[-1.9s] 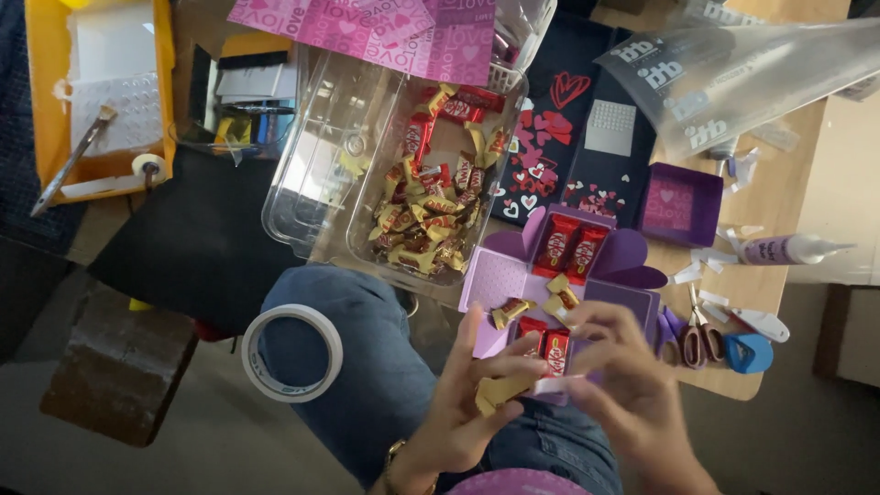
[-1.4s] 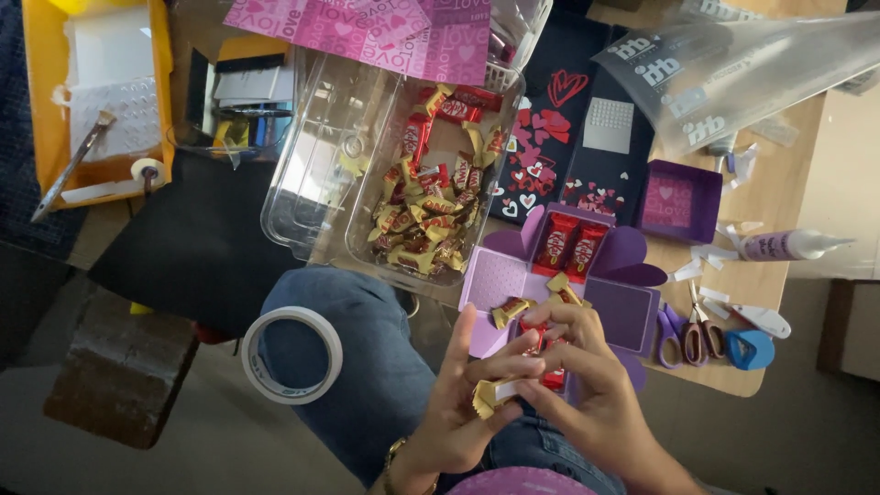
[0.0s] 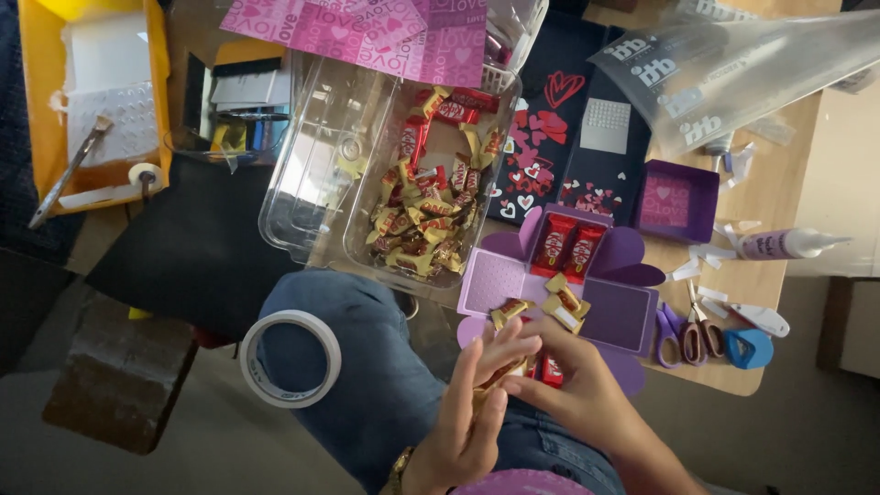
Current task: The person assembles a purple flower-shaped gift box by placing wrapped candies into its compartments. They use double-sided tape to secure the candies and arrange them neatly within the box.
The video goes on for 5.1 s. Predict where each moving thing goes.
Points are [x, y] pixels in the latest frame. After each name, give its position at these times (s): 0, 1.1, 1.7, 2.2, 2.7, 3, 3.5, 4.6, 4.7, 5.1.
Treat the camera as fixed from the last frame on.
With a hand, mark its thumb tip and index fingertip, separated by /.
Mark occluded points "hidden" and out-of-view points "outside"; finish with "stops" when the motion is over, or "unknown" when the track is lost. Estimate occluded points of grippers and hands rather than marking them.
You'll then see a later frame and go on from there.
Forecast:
white double-sided tape roll: [290, 359] [295, 355] [462, 411] [543, 443] [504, 370] [481, 363] [482, 362] [526, 420] [528, 426] [525, 430]
gold-wrapped mini candy: [503, 375] [598, 305] stops
left hand: [496, 393]/[479, 339] [334, 391]/[281, 316] [487, 473]/[472, 375] [532, 491]/[554, 423] [537, 405]/[502, 350] [516, 391]/[487, 363] [514, 392]/[495, 363] [532, 450]/[534, 372] [530, 462]/[542, 378] [527, 469]/[535, 371]
right hand: [505, 379]/[498, 339] [596, 312]/[609, 304] [622, 304]/[622, 298] [706, 302]/[714, 311] [528, 392]/[529, 372] [513, 382]/[512, 365] [516, 381]/[522, 375] [676, 333]/[683, 323] [692, 338]/[699, 333] [709, 337]/[722, 321]

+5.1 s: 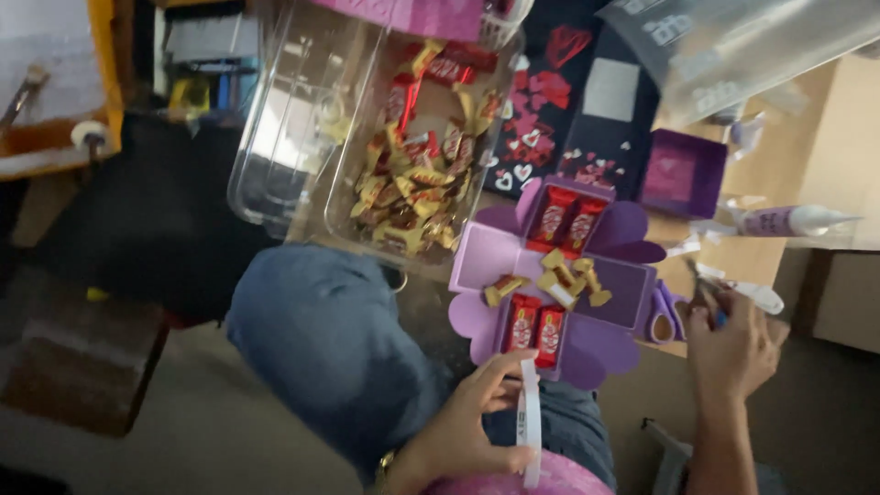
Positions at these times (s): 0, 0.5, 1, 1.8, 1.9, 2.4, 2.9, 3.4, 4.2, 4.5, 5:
white double-sided tape roll: [529, 424] [526, 431] [528, 445] [534, 448] [534, 448] [527, 399] [696, 304] [690, 274] stops
brown-handled scissors: [707, 296] [655, 357] [614, 412] [606, 398] [610, 395] [598, 397] [710, 331] [722, 290] [708, 278] stops
small white tape strip: hidden hidden hidden [543, 386] [543, 386] [479, 334] [477, 326] [468, 327] [551, 348] [549, 352] [634, 297]
left hand: [527, 458]/[535, 356] [521, 452]/[533, 356] [536, 460]/[542, 359] [543, 464]/[557, 373] [543, 465]/[558, 372] [535, 416]/[471, 323] [488, 362]/[479, 315] [467, 359]/[467, 309] [541, 440]/[539, 331] [541, 439]/[539, 337] [520, 303]/[519, 273]
right hand: [707, 315]/[722, 299] [676, 385]/[647, 345] [632, 427]/[595, 412] [619, 408]/[586, 404] [616, 403]/[588, 398] [574, 424]/[567, 379] [703, 334]/[713, 311] [704, 304]/[736, 280] [565, 361]/[550, 351] [555, 353]/[553, 352] [643, 326]/[638, 318]

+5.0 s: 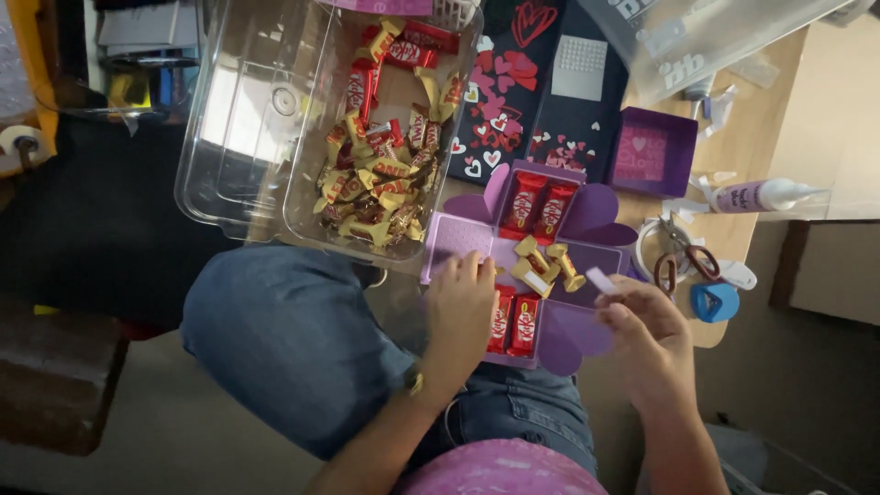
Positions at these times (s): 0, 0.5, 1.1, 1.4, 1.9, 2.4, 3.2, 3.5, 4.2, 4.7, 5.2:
gold-wrapped mini candy: [565, 267] [566, 268] [586, 287] [590, 285] [556, 276] hidden hidden hidden hidden hidden hidden
gold-wrapped mini candy: [485, 271] [488, 275] [489, 289] [493, 287] [508, 286] hidden hidden hidden [511, 288] stops
gold-wrapped mini candy: [536, 257] [536, 257] [536, 257] [536, 257] [536, 257] [537, 257] [544, 298] [532, 290] [505, 323] [513, 325] [514, 329]
gold-wrapped mini candy: [532, 278] [532, 278] [532, 278] [532, 278] [532, 278] [532, 290] hidden hidden hidden [542, 304] hidden
small white tape strip: [601, 281] [560, 242] [611, 257] [608, 260] [558, 235] [541, 218] [580, 237] [572, 236] [557, 251] [550, 330] [521, 339]
left hand: [491, 291]/[489, 261] [479, 275]/[483, 270] [490, 306]/[486, 280] [498, 294]/[497, 277] [509, 306]/[511, 277] [506, 307]/[515, 276] [537, 302]/[538, 270] [534, 302]/[541, 276] [523, 351]/[511, 314] [536, 346]/[527, 311] [540, 345]/[525, 317]
right hand: [611, 309]/[606, 302] [565, 287]/[571, 251] [598, 295]/[621, 270] [607, 298]/[617, 277] [552, 279]/[561, 254] [546, 271]/[548, 226] [552, 308]/[582, 253] [546, 312]/[575, 251] [539, 343]/[566, 270] [574, 330]/[567, 325] [536, 335]/[538, 335]

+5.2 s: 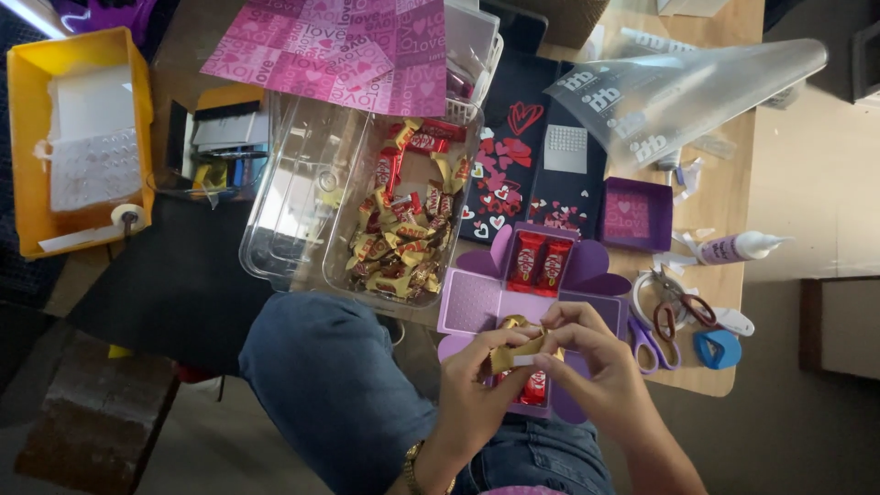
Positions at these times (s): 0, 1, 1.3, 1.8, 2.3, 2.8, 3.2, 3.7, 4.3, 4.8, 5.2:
gold-wrapped mini candy: [520, 355] [526, 335] [521, 344] [528, 339] [525, 340] [519, 332] [512, 333] [516, 331] [486, 352] [518, 364] [556, 390]
small white tape strip: [525, 360] hidden hidden [530, 347] [528, 349] [528, 336] hidden hidden hidden hidden hidden
left hand: [541, 363]/[527, 340] [520, 350]/[526, 331] [531, 361]/[529, 345] [521, 355]/[532, 334] [526, 365]/[510, 341] [518, 357]/[505, 383] [521, 360]/[521, 371] [523, 361]/[514, 374] [472, 373]/[478, 380] [512, 381]/[508, 372] [547, 394]/[548, 387]
right hand: [538, 357]/[540, 359] [526, 342]/[534, 330] [523, 355]/[525, 312] [542, 334]/[528, 322] [544, 342]/[543, 304] [539, 336]/[546, 311] [531, 347]/[520, 337] [537, 340]/[536, 346] [713, 290]/[709, 292] [682, 289]/[685, 284] [571, 374]/[550, 377]

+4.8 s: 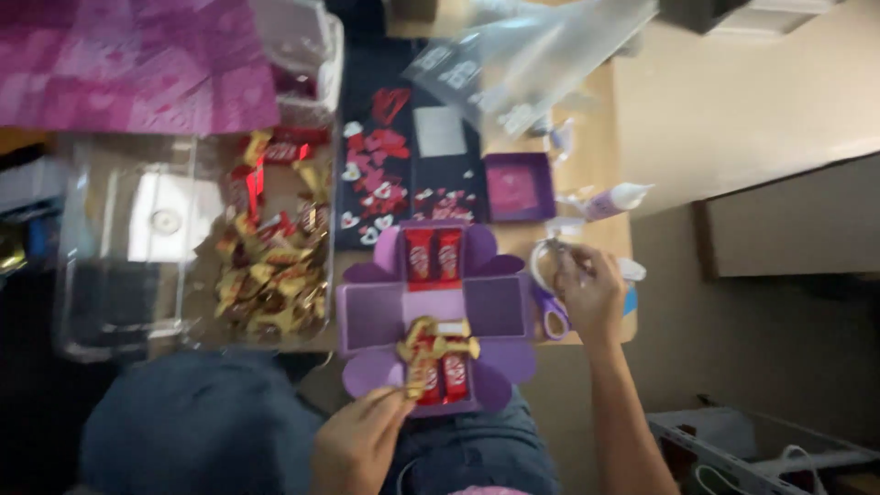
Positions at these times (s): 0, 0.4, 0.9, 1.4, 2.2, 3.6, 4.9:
gold-wrapped mini candy: [414, 385] [450, 403] [443, 376] [474, 303] [487, 296] [488, 296] [482, 307]
left hand: [410, 405]/[404, 396] [438, 418]/[436, 411] [428, 405]/[425, 391] [463, 312]/[457, 305] [470, 305]/[457, 302] [472, 306]/[461, 304] [457, 303]/[455, 303]
right hand: [569, 258]/[571, 252] [476, 375]/[459, 380] [478, 367]/[470, 361] [507, 303]/[504, 301] [513, 300]/[511, 301] [513, 302]/[510, 301] [525, 307]/[526, 302]

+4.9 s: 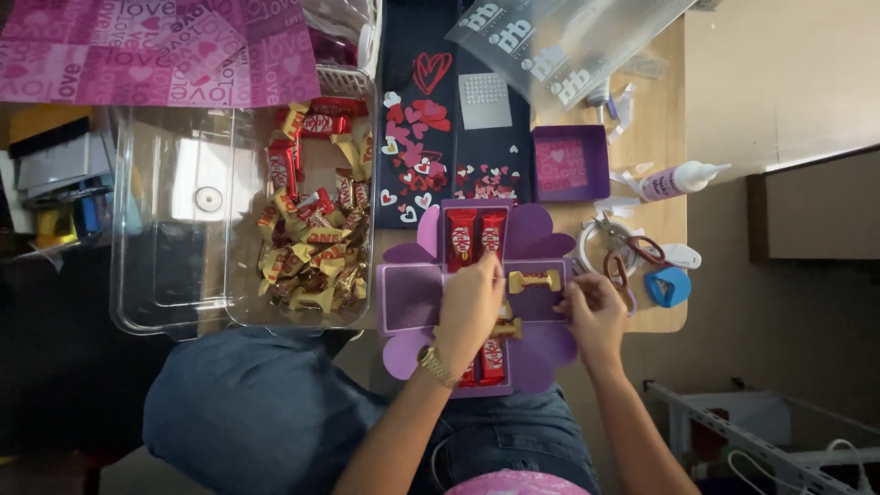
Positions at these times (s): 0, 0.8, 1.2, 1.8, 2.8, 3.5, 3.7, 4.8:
gold-wrapped mini candy: hidden [474, 318] [446, 326] [443, 319] [468, 315] [509, 345] [517, 342] [535, 306]
left hand: [501, 282]/[500, 282] [470, 312]/[462, 293] [474, 317]/[464, 335] [469, 314]/[463, 331] [472, 316]/[465, 328] [501, 350]/[503, 345] [504, 349]/[507, 341] [515, 304]/[507, 298]
right hand: [572, 287]/[574, 282] [493, 316]/[487, 297] [477, 317]/[479, 312] [478, 308]/[473, 308] [624, 239]/[624, 239] [543, 313]/[529, 307] [543, 324]/[531, 322] [553, 306]/[553, 309]

